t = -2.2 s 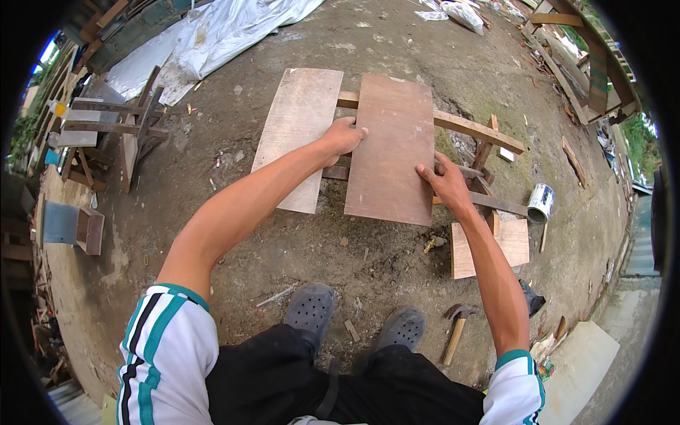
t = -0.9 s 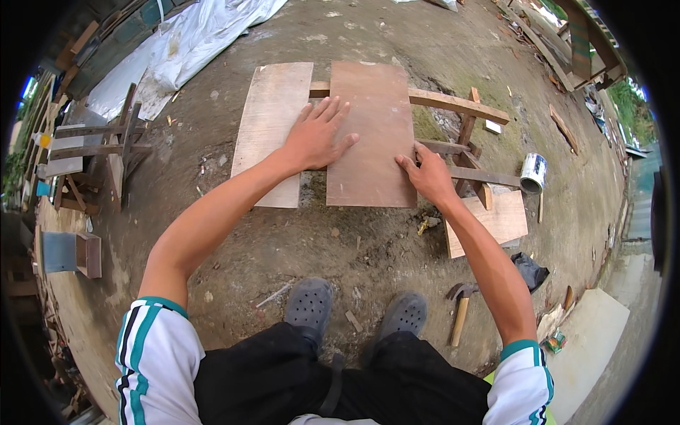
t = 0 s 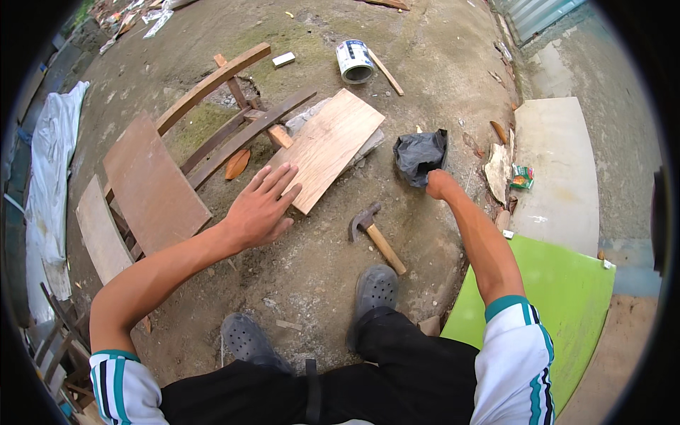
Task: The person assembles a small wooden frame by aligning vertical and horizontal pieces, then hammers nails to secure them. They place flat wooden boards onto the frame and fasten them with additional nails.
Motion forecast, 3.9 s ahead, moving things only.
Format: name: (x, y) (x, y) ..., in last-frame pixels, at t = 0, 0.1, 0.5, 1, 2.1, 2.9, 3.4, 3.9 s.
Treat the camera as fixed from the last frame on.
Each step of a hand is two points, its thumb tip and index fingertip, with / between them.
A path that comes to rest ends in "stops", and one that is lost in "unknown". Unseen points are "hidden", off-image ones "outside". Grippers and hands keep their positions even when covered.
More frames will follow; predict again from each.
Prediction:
right hand: (430, 181)/(431, 181) (421, 170)/(419, 167) (393, 159)/(377, 150) (419, 170)/(410, 166) (410, 160)/(412, 158) (385, 160)/(381, 157) (187, 168)/(181, 166) (189, 172)/(185, 169)

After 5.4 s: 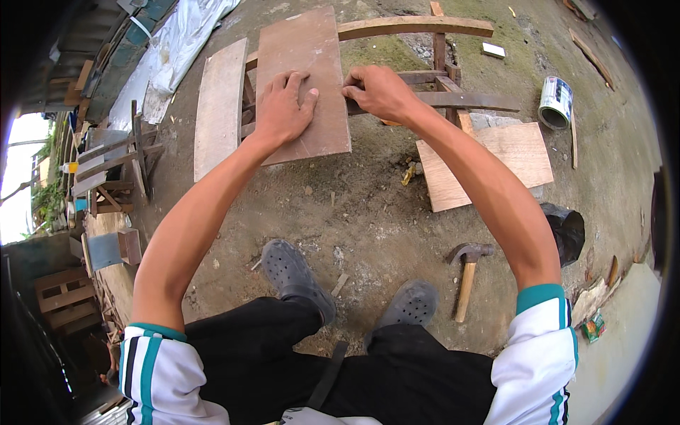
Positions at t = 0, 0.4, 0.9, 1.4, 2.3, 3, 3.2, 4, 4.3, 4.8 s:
claw hammer with wooden handle: (466, 280) (466, 280) (466, 280) (466, 280) (466, 280) (481, 276) (486, 276) (360, 165) (326, 133) (314, 127)
left hand: (313, 93)/(304, 73) (321, 102)/(308, 76) (329, 99)/(329, 86) (340, 96)/(343, 89) (339, 99)/(341, 94) stops
right hand: (344, 91)/(349, 88) (351, 90)/(356, 91) (351, 93)/(354, 89) (347, 92)/(353, 91) (465, 247)/(486, 255) (472, 266)/(489, 258) (473, 264)/(486, 258) (365, 148)/(386, 157) (336, 105)/(362, 117) (337, 96)/(364, 109)

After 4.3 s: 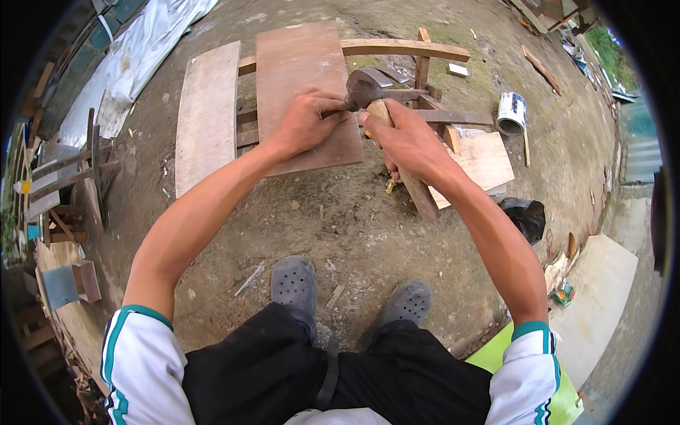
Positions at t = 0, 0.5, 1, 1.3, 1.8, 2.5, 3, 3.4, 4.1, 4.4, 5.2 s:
thick light plywood board: (475, 167) (475, 167) (475, 167) (475, 167) (475, 167) (475, 167) (476, 173) (520, 203) (466, 263) (418, 236) (398, 209)
claw hammer with wooden handle: (395, 140) (390, 134) (394, 138) (391, 140) (408, 240) (459, 252) stops
right hand: (362, 116)/(376, 130) (362, 109)/(378, 122) (360, 113)/(375, 122) (358, 113)/(374, 124) (402, 247)/(410, 236) (438, 221)/(456, 198) (418, 188)/(434, 153) (521, 248)/(532, 233) (497, 309)/(508, 291) (435, 273)/(448, 251) (398, 259)/(411, 241)

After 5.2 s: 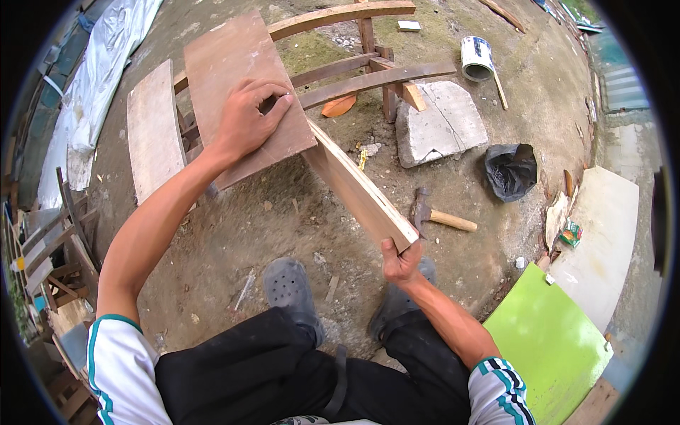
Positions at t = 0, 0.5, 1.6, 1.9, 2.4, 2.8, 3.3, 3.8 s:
thick light plywood board: (359, 189) (354, 195) (333, 178) (331, 180) (337, 183) (341, 182) (339, 186) (324, 147)
left hand: (285, 99)/(283, 93) (281, 98)/(280, 94) (281, 101)/(279, 96) (281, 100)/(279, 95) (282, 106)/(280, 90) (280, 109)/(277, 91) (322, 192)/(328, 171) (330, 212)/(327, 204)
right hand: (382, 239)/(393, 216) (365, 252)/(370, 226) (336, 230)/(342, 205) (330, 236)/(338, 204) (328, 249)/(343, 209) (331, 247)/(347, 206) (331, 248)/(339, 208) (439, 47)/(445, 53)

